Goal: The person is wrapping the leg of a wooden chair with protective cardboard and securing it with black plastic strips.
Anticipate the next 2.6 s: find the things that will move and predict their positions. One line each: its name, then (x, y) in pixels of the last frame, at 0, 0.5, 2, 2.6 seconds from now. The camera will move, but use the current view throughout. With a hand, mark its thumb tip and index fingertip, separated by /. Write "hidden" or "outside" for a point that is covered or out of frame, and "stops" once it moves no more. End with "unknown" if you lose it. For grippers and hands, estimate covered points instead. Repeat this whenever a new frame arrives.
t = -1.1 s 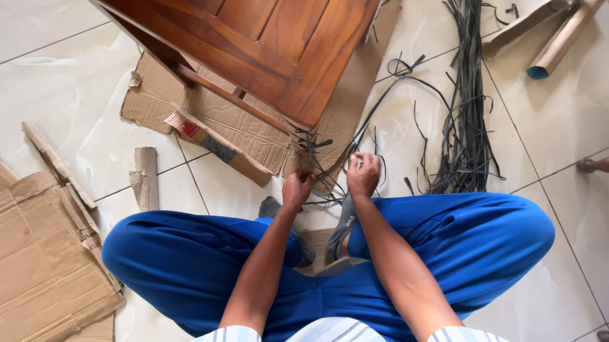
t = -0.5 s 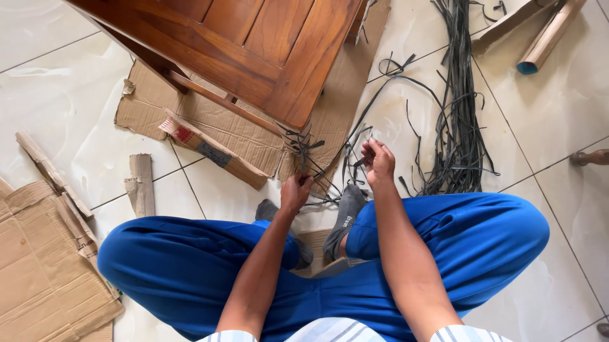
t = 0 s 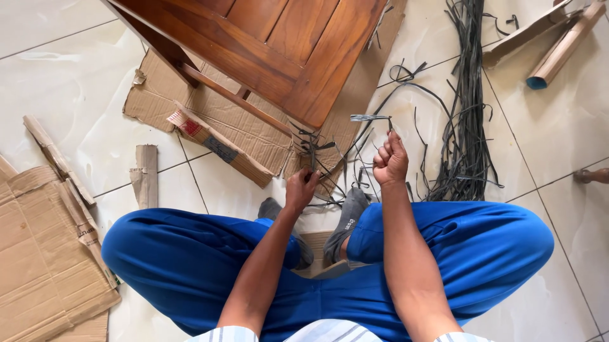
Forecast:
short black plastic strip: (379, 118) (343, 123) (331, 143) (306, 178)
left hand: (319, 174)/(314, 176) (290, 154)/(287, 147) (279, 154)/(280, 154) (294, 164)/(291, 163)
right hand: (393, 131)/(391, 131) (347, 127)/(348, 130) (319, 141)/(319, 144) (318, 165)/(320, 166)

